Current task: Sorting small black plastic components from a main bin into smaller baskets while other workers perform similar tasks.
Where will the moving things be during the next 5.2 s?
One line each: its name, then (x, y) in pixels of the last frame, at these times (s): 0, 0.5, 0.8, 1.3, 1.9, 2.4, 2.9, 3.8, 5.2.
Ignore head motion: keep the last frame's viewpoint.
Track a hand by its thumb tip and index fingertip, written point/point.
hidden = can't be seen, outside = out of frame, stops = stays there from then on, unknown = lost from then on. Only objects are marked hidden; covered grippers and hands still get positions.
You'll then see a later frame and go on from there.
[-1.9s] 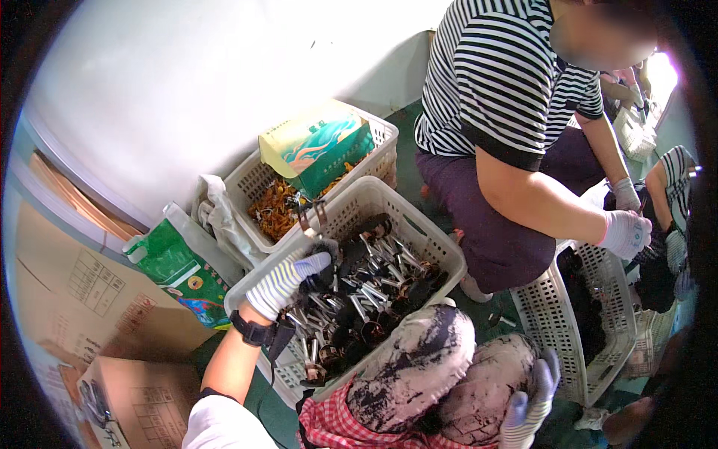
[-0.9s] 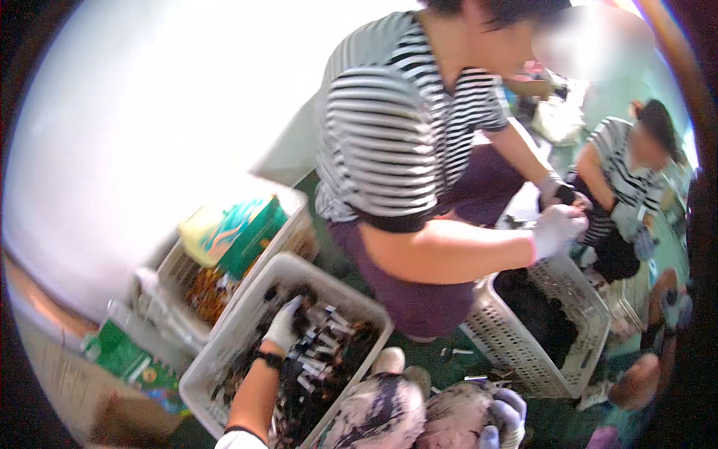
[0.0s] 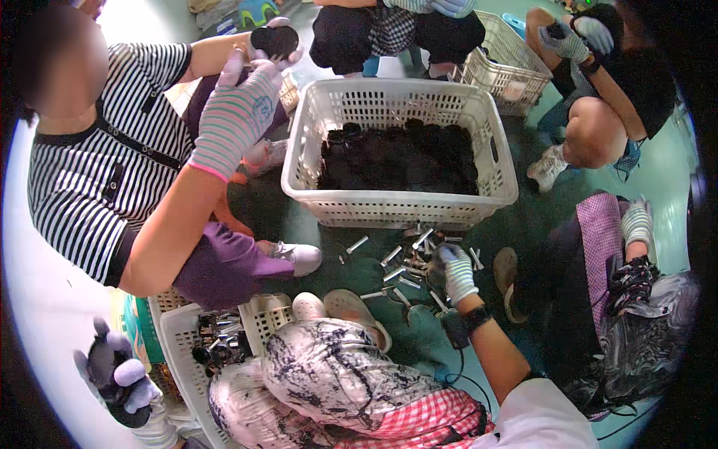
stack of black round plastic lids: (114, 373) (245, 312) (267, 332) (306, 344) (300, 355) (312, 374) (319, 370) (351, 381) (249, 423)
metal spring clip with rod: hidden hidden hidden (400, 297) (398, 329) (388, 405) (388, 398) (401, 396) hidden
left hand: (81, 348)/(101, 315) (199, 270)/(249, 250) (225, 280)/(300, 270) (277, 323)/(331, 306) (287, 347)/(337, 313) (308, 406)/(359, 322) (336, 409)/(364, 335) (369, 416)/(378, 357) (261, 425)/(243, 409)
right hand: (440, 246)/(436, 245) (393, 279)/(389, 273) (427, 264)/(426, 258) (423, 327)/(447, 317) (392, 375)/(383, 349) (447, 426)/(389, 407) (429, 415)/(392, 403) (380, 395)/(383, 396) (295, 377)/(288, 330)

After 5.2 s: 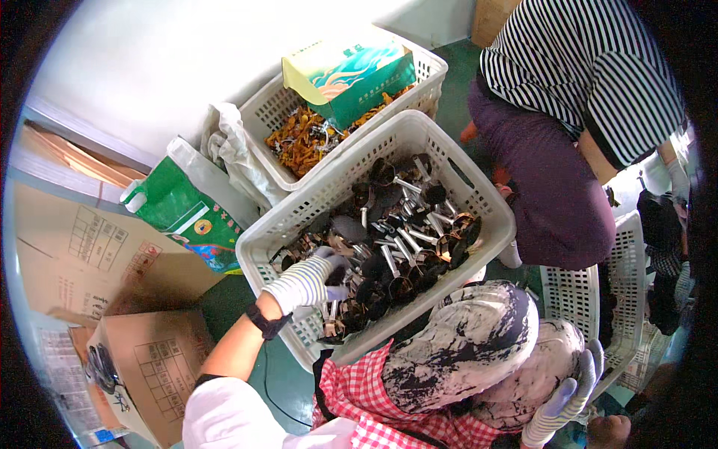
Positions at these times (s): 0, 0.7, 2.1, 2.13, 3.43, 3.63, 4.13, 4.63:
stack of black round plastic lids: (334, 275) (369, 282) (553, 317) (548, 318) (573, 365) (574, 370) stops
left hand: (345, 294)/(349, 260) (359, 298)/(375, 277) (576, 277)/(575, 271) (572, 274)/(569, 271) (585, 377)/(586, 321) (585, 385)/(586, 325) (588, 392)/(575, 341) (585, 398)/(575, 350)
right hand: (573, 381)/(589, 350) (578, 386)/(587, 358) (505, 328)/(508, 325) (504, 330)/(506, 325) (554, 442)/(535, 419) (555, 440)/(530, 418) (575, 399)/(541, 406) (570, 382)/(538, 400)

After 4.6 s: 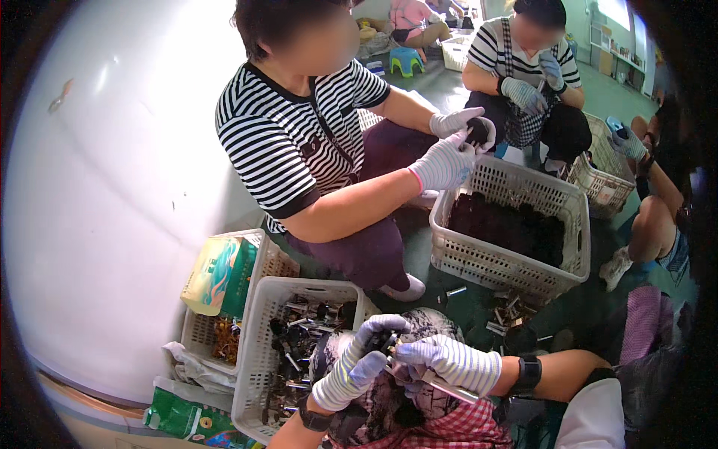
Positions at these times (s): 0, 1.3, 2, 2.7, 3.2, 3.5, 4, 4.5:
stack of black round plastic lids: (381, 342) (270, 364) (260, 367) (445, 346) (413, 330) (339, 316) (354, 308) (378, 325)
metal spring clip with rod: (424, 373) (249, 351) hidden hidden hidden hidden hidden hidden
metal spring clip with rod: hidden hidden hidden hidden hidden (471, 330) (458, 340) (506, 293)
left hand: (376, 351)/(399, 322) (263, 355)/(275, 356) (234, 344)/(262, 336) (395, 326)/(424, 313) (397, 339)/(419, 313) (307, 290)/(347, 281) (326, 296)/(347, 280) (346, 300)/(386, 297)
right hand: (394, 346)/(400, 373) (455, 321)/(451, 303) (452, 345)/(449, 328) (480, 339)/(478, 325) (486, 307)/(488, 282) (510, 298)/(506, 297) (460, 342)/(460, 338) (502, 317)/(497, 299)

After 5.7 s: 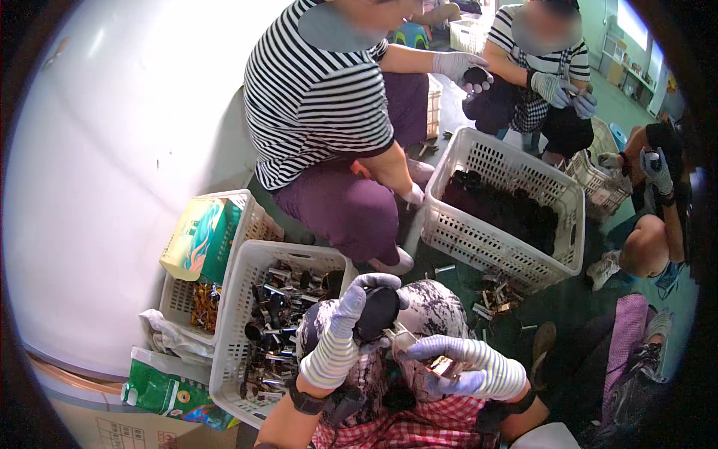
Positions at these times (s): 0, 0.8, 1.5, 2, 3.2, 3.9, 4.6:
stack of black round plastic lids: (377, 312) (392, 332) (372, 322) hidden (232, 319) (389, 293) (416, 299)
metal spring clip with rod: (426, 357) (432, 366) (428, 360) (305, 378) hidden hidden hidden
metal spring clip with rod: (440, 271) (440, 271) (440, 271) (440, 271) (440, 271) (443, 282) (504, 305)
left hand: (354, 283)/(391, 286) (394, 311)/(414, 309) (377, 302)/(397, 290) (407, 434)/(431, 387) (215, 306)/(223, 295) (355, 265)/(386, 259) (400, 294)/(413, 258)
right hand: (433, 382)/(410, 347) (413, 367)/(418, 374) (441, 331)/(421, 339) (480, 338)/(433, 278) (512, 290)/(501, 292) (437, 293)/(435, 291) (552, 313)/(519, 305)

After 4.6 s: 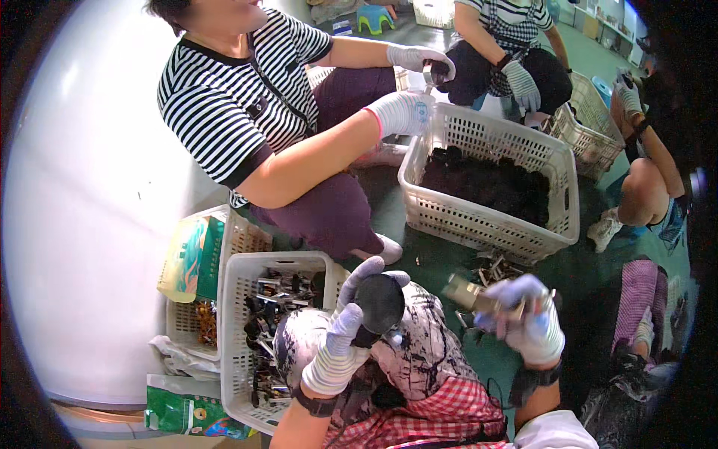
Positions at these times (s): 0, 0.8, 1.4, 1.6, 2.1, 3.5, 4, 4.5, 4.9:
stack of black round plastic lids: (377, 305) (400, 320) (409, 330) (413, 330) (439, 354) (285, 328) (213, 329) (341, 256) (335, 183)
metal spring clip with rod: (480, 301) (433, 360) (441, 362) (447, 355) (471, 328) hidden hidden hidden hidden
left hand: (351, 304)/(374, 260) (388, 339)/(414, 288) (408, 356)/(431, 303) (416, 356)/(437, 300) (438, 363)/(453, 342) (273, 333)/(273, 326) (188, 304)/(215, 292) (286, 212)/(345, 219) (311, 158)/(338, 159)
right hand: (536, 308)/(500, 298) (460, 367)/(444, 353) (434, 339)/(425, 350) (436, 336)/(427, 344) (530, 335)/(483, 298) (501, 277)/(485, 275) (479, 310)/(478, 309) (452, 327)/(456, 325) (488, 294)/(486, 293)

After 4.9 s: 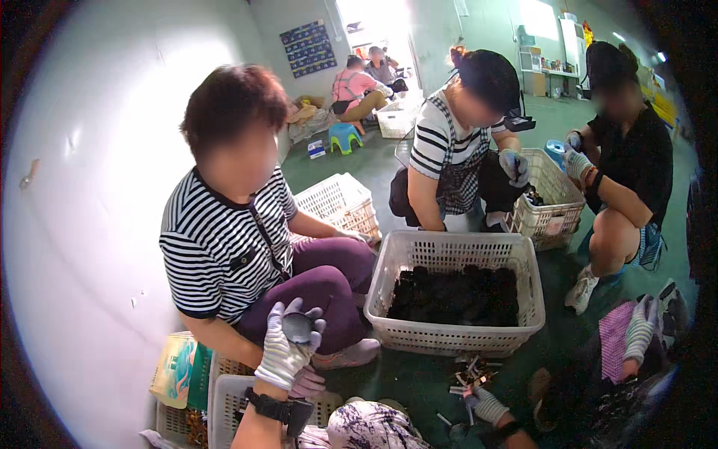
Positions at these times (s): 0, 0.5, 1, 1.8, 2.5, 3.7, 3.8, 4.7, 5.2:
stack of black round plastic lids: (297, 328) (369, 327) (379, 333) (370, 351) (357, 356) (436, 386) (425, 403) outside hidden
metal spring clip with rod: (467, 398) (516, 346) (521, 278) (422, 393) (387, 395) (472, 356) (459, 361) outside hidden
left hand: (275, 307)/(299, 307) (349, 301)/(377, 308) (353, 292)/(398, 326) (332, 310)/(396, 339) (315, 345)/(390, 342) (448, 416)/(454, 374) (434, 431)/(434, 399) outside outside
right hand: (464, 395)/(462, 394) (517, 333)/(507, 346) (517, 273)/(512, 281) (441, 390)/(424, 400) (398, 388)/(389, 396) (524, 358)/(492, 319) (515, 363)/(497, 321) (389, 415)/(385, 406) (484, 363)/(476, 359)

